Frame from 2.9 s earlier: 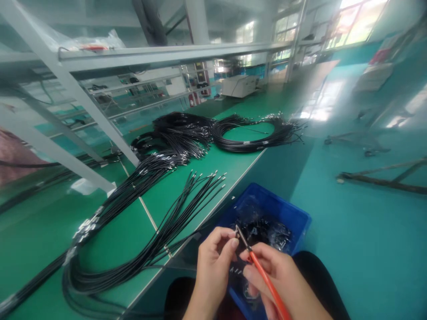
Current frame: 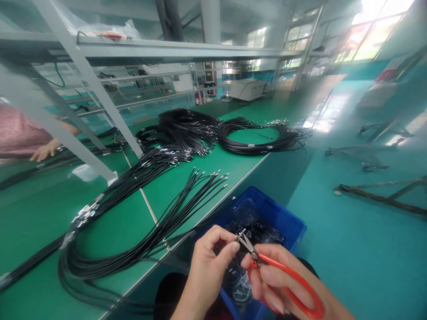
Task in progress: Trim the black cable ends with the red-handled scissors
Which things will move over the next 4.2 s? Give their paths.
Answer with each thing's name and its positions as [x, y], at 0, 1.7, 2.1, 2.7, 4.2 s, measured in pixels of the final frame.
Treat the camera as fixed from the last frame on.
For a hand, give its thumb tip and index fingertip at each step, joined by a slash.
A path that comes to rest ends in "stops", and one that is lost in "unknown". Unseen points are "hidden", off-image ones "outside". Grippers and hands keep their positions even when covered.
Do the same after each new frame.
red-handled scissors: [277, 276] hidden [276, 253] [271, 255] [265, 258]
black cable: [239, 237] [179, 230] [224, 239] [244, 248] [242, 248]
left hand: [237, 242]/[238, 247] [176, 226]/[182, 226] [229, 245]/[232, 249] [243, 250]/[246, 261] [247, 254]/[240, 262]

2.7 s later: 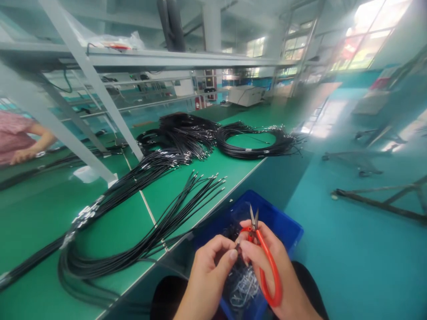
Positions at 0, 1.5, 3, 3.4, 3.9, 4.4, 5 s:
red-handled scissors: [263, 253] [258, 257] [255, 272] [253, 270] [270, 260] [283, 247] [283, 242]
black cable: [238, 247] [237, 248] [222, 243] [221, 245] [225, 239] hidden hidden
left hand: [238, 250]/[240, 260] [241, 254]/[235, 261] [220, 250]/[220, 254] [221, 248]/[221, 254] [224, 244]/[223, 248] [209, 242]/[212, 238] [219, 236]/[222, 228]
right hand: [240, 240]/[243, 225] [236, 241]/[246, 227] [242, 277]/[230, 270] [235, 279]/[229, 270] [246, 259]/[243, 248] [261, 239]/[261, 227] [265, 224]/[267, 217]

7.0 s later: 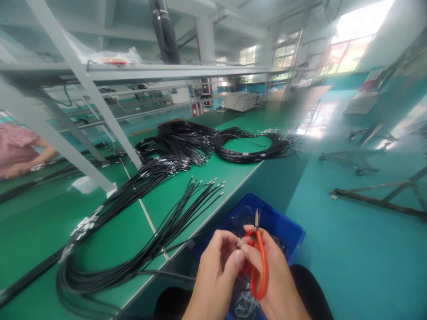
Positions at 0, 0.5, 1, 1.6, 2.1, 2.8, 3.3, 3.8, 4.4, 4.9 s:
red-handled scissors: [258, 253] [258, 255] [258, 250] [257, 249] [259, 251] [252, 260] [247, 259] [250, 275] stops
black cable: [239, 244] [235, 246] [233, 240] [235, 240] [237, 244] [237, 244] [234, 244] [223, 235] [231, 236] [231, 237]
left hand: [243, 250]/[241, 251] [235, 242]/[235, 248] [228, 241]/[229, 238] [227, 244]/[237, 237] [240, 251]/[243, 257] [240, 251]/[237, 260] [233, 248]/[232, 258] [225, 240]/[227, 240] [233, 243]/[235, 244] [232, 242]/[233, 243]
right hand: [241, 241]/[248, 228] [239, 241]/[246, 230] [243, 237]/[248, 227] [244, 236]/[247, 227] [244, 234]/[245, 225] [241, 244]/[245, 229] [246, 251]/[240, 238] [231, 276]/[231, 270] [230, 263]/[232, 262] [235, 268]/[236, 270]

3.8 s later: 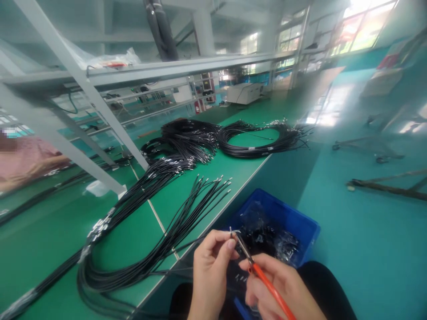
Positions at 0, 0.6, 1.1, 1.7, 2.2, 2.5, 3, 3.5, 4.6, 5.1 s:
red-handled scissors: [263, 277] [264, 275] [266, 275] [266, 274] [279, 255] [287, 260] [281, 274] [277, 275] [271, 253] [269, 252]
black cable: [232, 235] [240, 235] [240, 236] [243, 234] [255, 247] [246, 241] [243, 243] [242, 244] stops
left hand: [234, 240]/[236, 240] [242, 243]/[244, 244] [241, 241]/[242, 242] [242, 240]/[245, 243] [252, 250]/[256, 261] [245, 247]/[244, 255] [243, 247]/[240, 253] [243, 247]/[241, 253] [247, 251]/[243, 259] [247, 249]/[243, 259]
right hand: [242, 279]/[242, 271] [241, 264]/[242, 262] [245, 270]/[247, 270] [251, 277]/[254, 262] [252, 237]/[261, 230] [262, 251]/[261, 234] [264, 275]/[253, 270] [255, 283]/[254, 277] [244, 240]/[250, 226] [244, 241]/[250, 226]

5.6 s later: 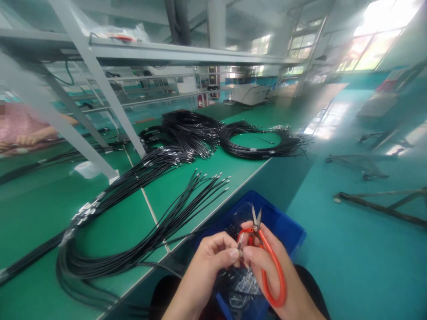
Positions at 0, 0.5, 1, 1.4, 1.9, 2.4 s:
red-handled scissors: [266, 254] [264, 254] [260, 258] [250, 262] [269, 273] [268, 268]
black cable: [240, 250] [242, 247] [242, 243] [239, 240] [228, 236] [230, 240]
left hand: [241, 252]/[239, 260] [246, 250]/[241, 260] [241, 248]/[239, 260] [238, 246]/[237, 256] [225, 242]/[227, 250] [227, 244]/[228, 251]
right hand: [244, 244]/[245, 227] [247, 238]/[248, 227] [241, 240]/[251, 226] [244, 247]/[249, 232] [259, 273]/[243, 265] [256, 265]/[242, 264]

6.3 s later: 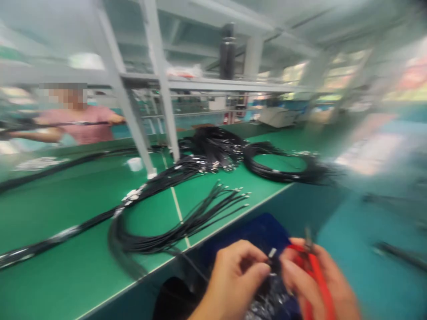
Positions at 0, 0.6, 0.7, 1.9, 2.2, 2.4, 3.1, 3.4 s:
red-handled scissors: [315, 274] [310, 277] [310, 278] [298, 276] [299, 274] [300, 273] [294, 266] [295, 264]
black cable: [269, 259] [275, 261] [275, 262] [271, 256] [268, 254] [269, 253] [265, 249] [265, 250]
left hand: [270, 270]/[274, 273] [271, 267]/[277, 278] [273, 268]/[278, 279] [272, 254]/[268, 259] [269, 248]/[268, 253] [270, 249]/[267, 257] [264, 256]/[269, 260] [268, 259]/[266, 269]
right hand: [289, 262]/[297, 247] [281, 251]/[291, 241] [281, 253]/[293, 242] [279, 257]/[280, 245] [282, 255]/[279, 246] [281, 253]/[280, 244] [278, 248]/[275, 240] [275, 241]/[278, 234]

